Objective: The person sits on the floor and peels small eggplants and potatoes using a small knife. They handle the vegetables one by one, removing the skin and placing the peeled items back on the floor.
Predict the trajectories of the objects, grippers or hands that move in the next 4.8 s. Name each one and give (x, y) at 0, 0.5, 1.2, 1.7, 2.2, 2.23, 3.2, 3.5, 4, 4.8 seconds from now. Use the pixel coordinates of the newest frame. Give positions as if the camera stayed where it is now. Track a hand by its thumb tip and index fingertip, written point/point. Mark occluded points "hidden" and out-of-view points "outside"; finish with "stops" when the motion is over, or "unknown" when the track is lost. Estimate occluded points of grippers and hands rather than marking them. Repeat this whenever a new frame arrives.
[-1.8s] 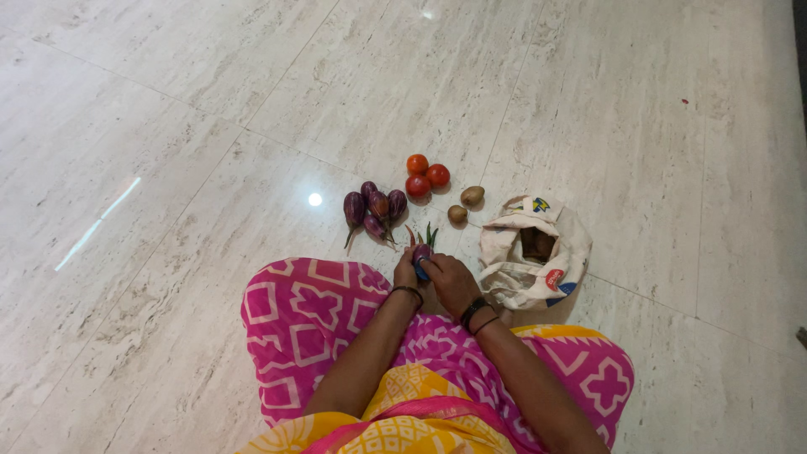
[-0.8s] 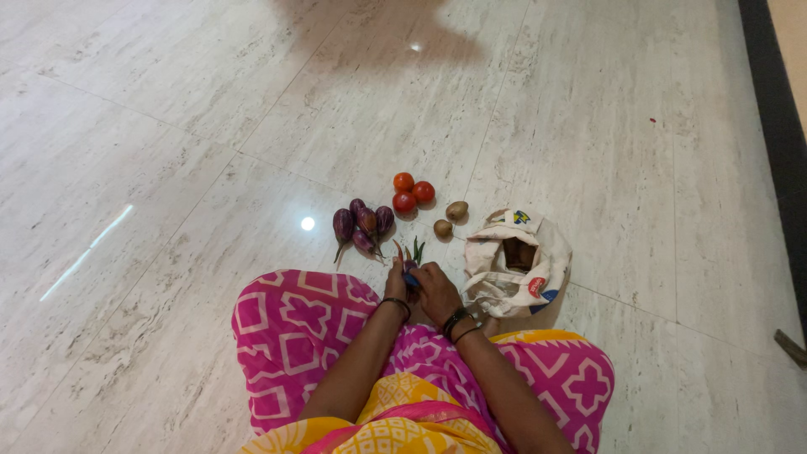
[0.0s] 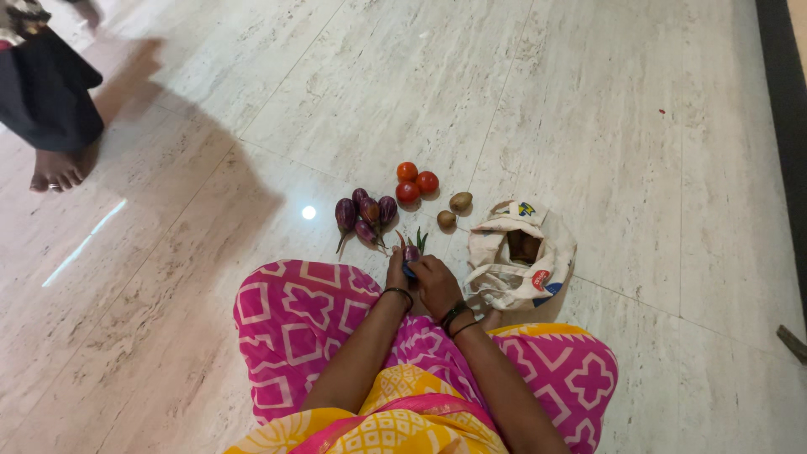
small purple eggplant: (411, 255) (419, 252) (413, 246) (415, 246) (412, 246) (411, 246) (418, 248) (416, 249) (417, 247) (403, 227)
small blue cloth: (409, 270) (418, 261) (420, 259) (415, 256) (413, 262) (412, 263) (431, 248) (430, 248) (419, 253) (431, 248)
left hand: (395, 244)/(412, 247) (406, 242)/(419, 244) (400, 238)/(409, 240) (399, 239)/(410, 237) (397, 237)/(410, 241) (398, 237)/(410, 240) (403, 237)/(417, 239) (403, 238)/(415, 237) (405, 236)/(416, 240) (403, 223)/(396, 217)
right hand: (424, 276)/(413, 263) (432, 269)/(424, 253) (432, 261)/(422, 252) (428, 259)/(419, 250) (427, 266)/(417, 254) (428, 266)/(418, 254) (437, 254)/(431, 241) (438, 256)/(430, 243) (431, 260)/(422, 250) (433, 254)/(429, 244)

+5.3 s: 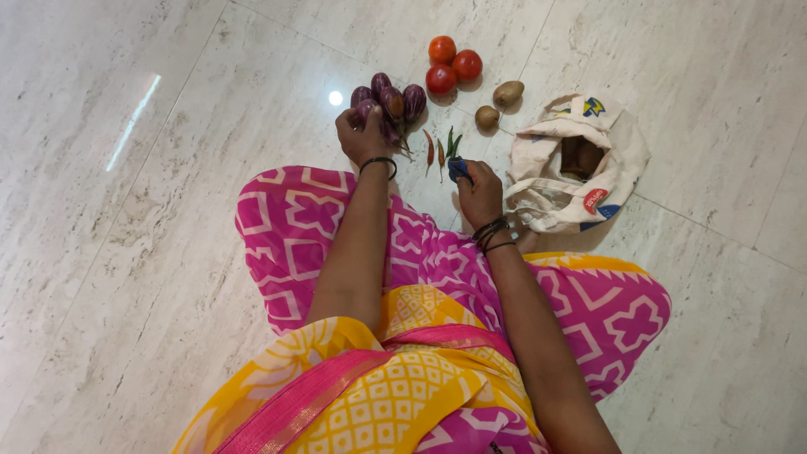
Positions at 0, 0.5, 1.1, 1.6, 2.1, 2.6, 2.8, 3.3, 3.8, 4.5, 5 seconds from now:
small purple eggplant: (367, 115) (373, 114) (367, 123) (364, 127) (363, 131) (367, 144) stops
small blue cloth: (458, 169) (460, 170) (566, 159) (574, 168) (584, 179) (597, 193) (524, 198) (509, 165) (462, 165) (486, 165) (480, 166)
small brown potato: hidden hidden hidden hidden hidden (582, 169) (506, 177) (469, 165) (458, 154) (466, 165) (463, 175)
white printed cloth bag: (577, 164) (577, 164) (577, 164) (577, 166) (595, 185) (603, 189) stops
left hand: (376, 107)/(357, 110) (387, 116)/(356, 101) (387, 125)/(345, 110) (380, 128)/(341, 117) (381, 128)/(342, 123) (432, 137)/(424, 109) (470, 167)/(480, 164) (455, 155)/(471, 156) (453, 156)/(459, 146) (455, 160)/(466, 153) (458, 167)/(465, 161)
right hand: (462, 178)/(457, 165) (464, 178)/(459, 161) (574, 164)/(567, 153) (569, 147)/(574, 138) (587, 173)/(600, 157) (573, 195)/(582, 153) (505, 198)/(510, 159) (505, 169)/(508, 150) (474, 175)/(464, 155) (486, 166)/(483, 152) (485, 172)/(478, 154)

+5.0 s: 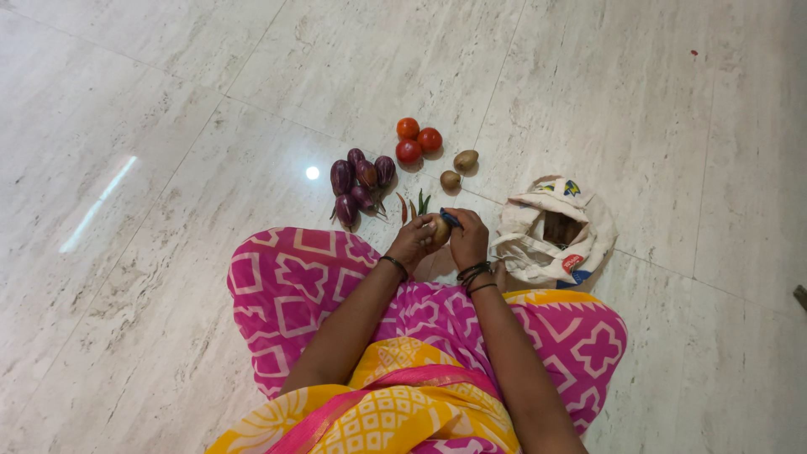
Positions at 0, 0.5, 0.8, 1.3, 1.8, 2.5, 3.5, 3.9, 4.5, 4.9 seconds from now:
small blue cloth: (450, 219) (438, 214) (421, 221) (430, 225) (428, 234) (449, 220) (444, 225) (442, 226) (441, 224) (452, 220)
small brown potato: (436, 228) (429, 228) (417, 226) (422, 227) (429, 229) (438, 233) (435, 232) (432, 229) (430, 226) (442, 226)
left hand: (432, 222)/(438, 216) (427, 214)/(430, 217) (415, 210)/(424, 214) (426, 222)/(433, 215) (438, 240)/(437, 226) (436, 230)/(438, 222) (441, 240)/(440, 223) (438, 238)/(438, 225) (438, 235)/(437, 223) (445, 234)/(443, 222)
right hand: (455, 224)/(447, 209) (441, 223)/(438, 208) (434, 231)/(426, 218) (440, 229)/(435, 217) (441, 232)/(432, 224) (454, 224)/(449, 214) (453, 231)/(443, 215) (450, 232)/(441, 218) (449, 232)/(441, 216) (460, 228)/(450, 210)

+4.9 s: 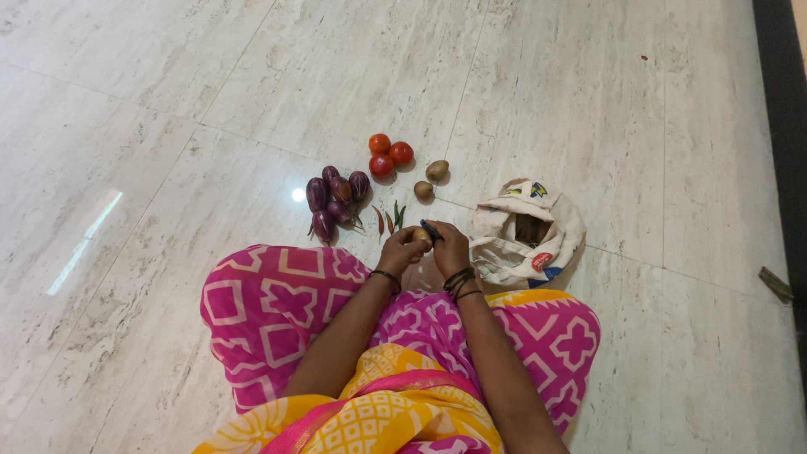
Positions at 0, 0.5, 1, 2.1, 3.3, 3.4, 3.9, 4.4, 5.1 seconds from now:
left hand: (425, 244)/(422, 233) (419, 244)/(416, 228) (420, 241)/(414, 227) (423, 245)/(417, 229) (413, 229)/(413, 237) (406, 225)/(409, 231) (400, 221)/(404, 228) (409, 225)/(411, 232) (413, 227)/(410, 239)

